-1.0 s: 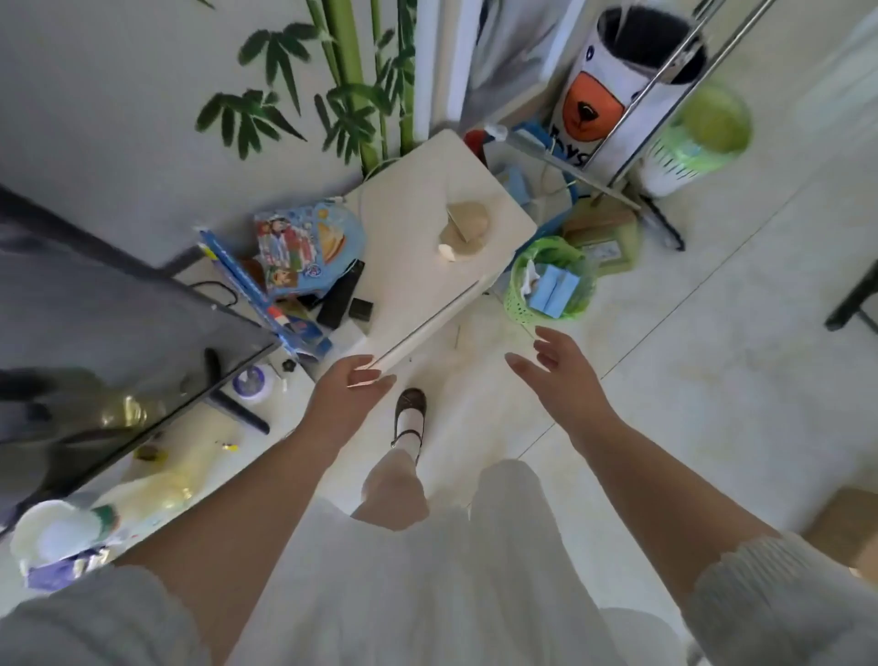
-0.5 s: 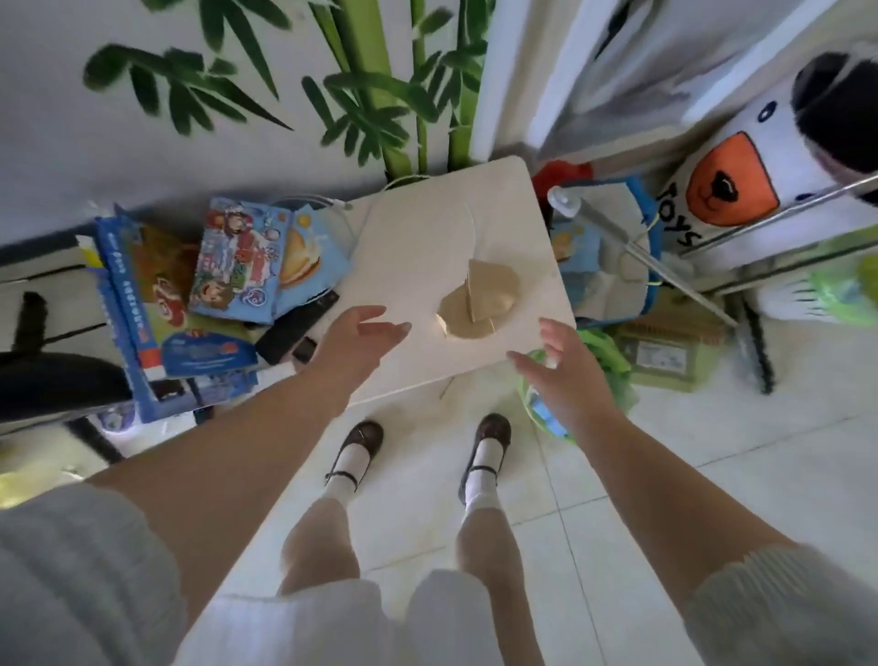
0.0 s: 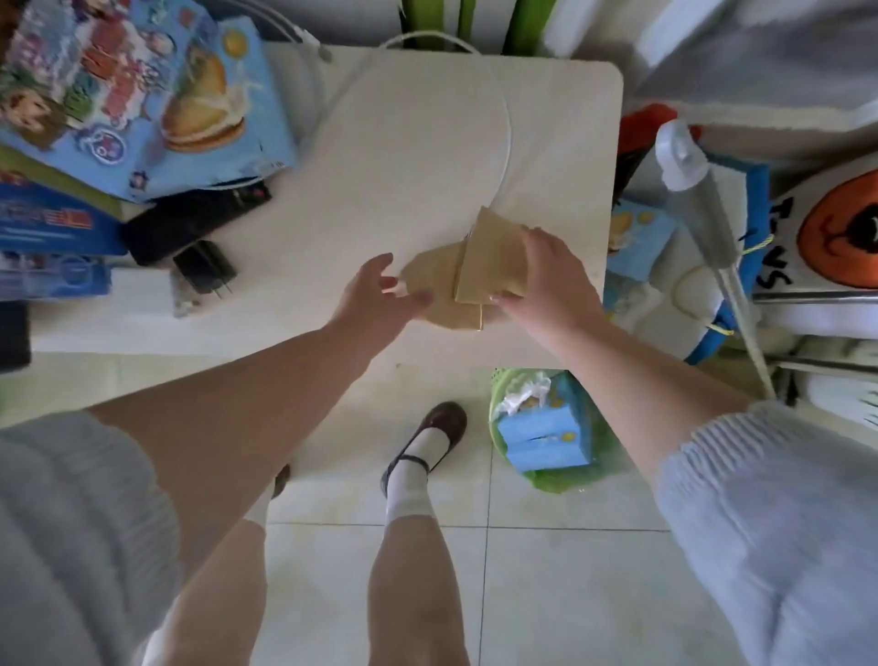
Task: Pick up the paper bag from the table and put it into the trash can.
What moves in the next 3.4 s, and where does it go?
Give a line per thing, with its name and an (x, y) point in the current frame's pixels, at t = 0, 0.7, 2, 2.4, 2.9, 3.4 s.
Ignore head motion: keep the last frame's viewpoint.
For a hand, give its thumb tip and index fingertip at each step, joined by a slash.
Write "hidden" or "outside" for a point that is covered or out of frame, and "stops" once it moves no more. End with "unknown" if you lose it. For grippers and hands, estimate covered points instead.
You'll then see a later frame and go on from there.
brown paper bag: (495, 258) (501, 268) outside outside outside outside
brown paper bag: (439, 286) (381, 284) outside outside outside outside
left hand: (432, 288)/(388, 251) (372, 298)/(349, 276) outside outside outside outside
right hand: (490, 288)/(520, 223) (505, 278)/(521, 270) outside outside outside outside

